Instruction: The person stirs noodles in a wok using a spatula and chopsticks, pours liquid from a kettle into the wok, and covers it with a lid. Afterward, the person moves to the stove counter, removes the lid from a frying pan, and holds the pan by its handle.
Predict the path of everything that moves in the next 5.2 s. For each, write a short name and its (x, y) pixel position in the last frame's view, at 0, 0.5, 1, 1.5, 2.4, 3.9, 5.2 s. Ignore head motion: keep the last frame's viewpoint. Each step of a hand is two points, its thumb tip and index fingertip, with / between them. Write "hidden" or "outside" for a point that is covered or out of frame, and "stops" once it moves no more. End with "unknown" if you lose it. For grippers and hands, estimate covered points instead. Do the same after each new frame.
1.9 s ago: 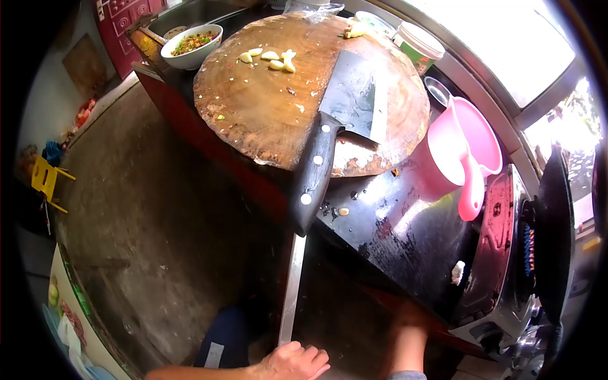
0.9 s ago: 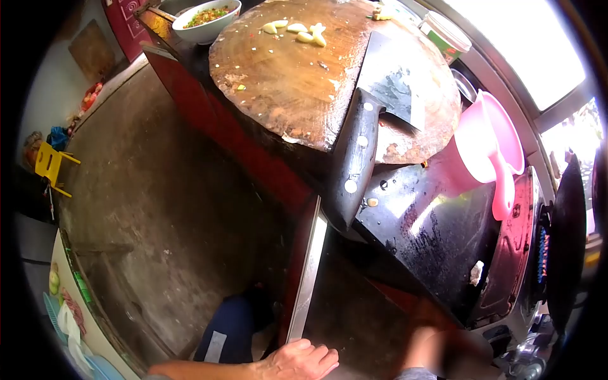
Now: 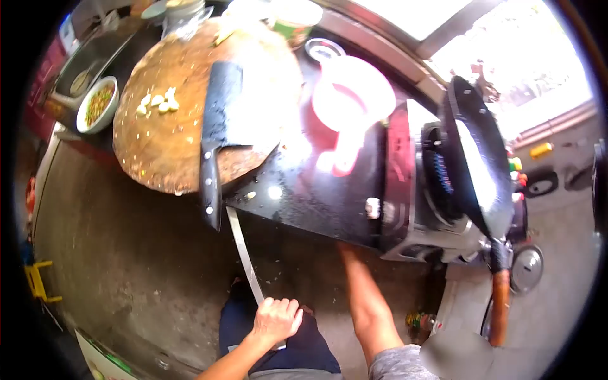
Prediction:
black wok with wooden handle: (478, 160) (478, 160) (478, 160) (489, 165) (503, 161) (489, 168) (487, 165)
red cabinet door with metal edge: (250, 271) (267, 274) (290, 246) stops
left hand: (301, 312)/(292, 311) (310, 348)/(314, 334) (428, 348)/(421, 338) (515, 308)/(511, 303) (557, 277)/(551, 280) (515, 310)/(512, 311) outside
right hand: (339, 221)/(343, 211) (440, 282)/(455, 273) (421, 270)/(428, 262) (504, 284)/(482, 299) (531, 270)/(519, 275) (503, 291)/(489, 305) outside

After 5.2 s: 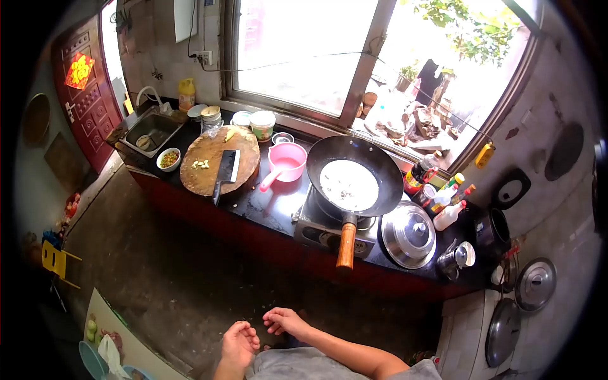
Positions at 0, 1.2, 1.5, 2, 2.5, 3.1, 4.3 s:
left hand: (241, 323)/(246, 326) (193, 362)/(193, 364) outside outside outside (310, 376)/(311, 378) (382, 373)/(384, 374)
right hand: (270, 315)/(265, 318) (239, 352)/(234, 352) (211, 364)/(207, 365) (204, 367)/(207, 370) (227, 370)/(234, 375) (353, 359)/(353, 358) (389, 363)/(384, 363)

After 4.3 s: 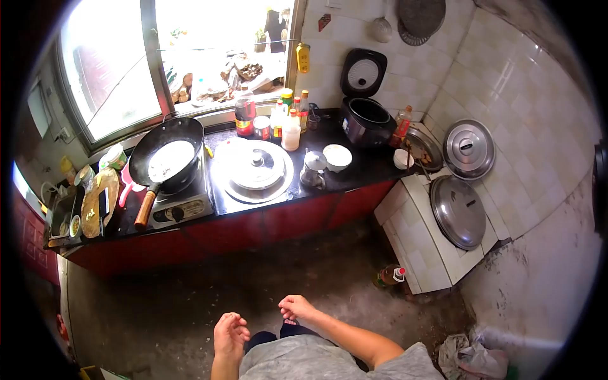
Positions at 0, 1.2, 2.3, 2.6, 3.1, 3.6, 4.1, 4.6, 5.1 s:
left hand: (231, 315)/(236, 317) (138, 371)/(140, 372) (83, 333)/(84, 331) (72, 316)/(73, 316) (77, 301)/(79, 303) (88, 295)/(90, 297) (95, 295)/(96, 298) (102, 294)/(104, 297) (108, 295)/(107, 293)
right hand: (282, 304)/(280, 306) (160, 336)/(164, 339) (102, 311)/(103, 314) (103, 308)/(101, 308) (108, 305)/(109, 306) (131, 302)/(133, 306) (143, 311)/(142, 310) (152, 313)/(147, 310) (152, 305)/(151, 304)

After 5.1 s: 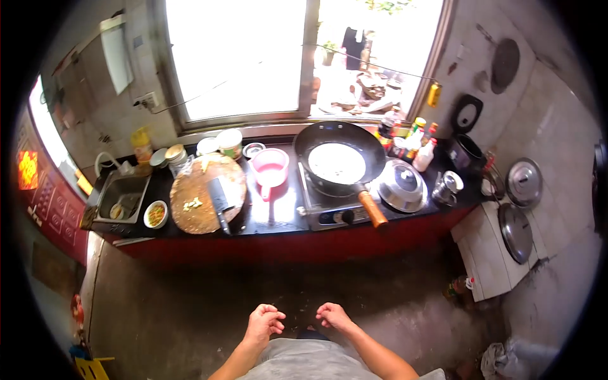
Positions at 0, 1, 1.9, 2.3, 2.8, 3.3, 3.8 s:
left hand: (279, 313)/(274, 311) (379, 212)/(385, 218) (375, 207)/(369, 208) (383, 207)/(378, 208) (382, 210)/(377, 211) (377, 207)/(379, 212) (365, 209)/(386, 214)
right hand: (321, 314)/(319, 313) (383, 232)/(378, 231) (363, 200)/(355, 207) (371, 199)/(366, 208) (371, 201)/(366, 208) (377, 204)/(370, 212) (406, 218)/(400, 221)

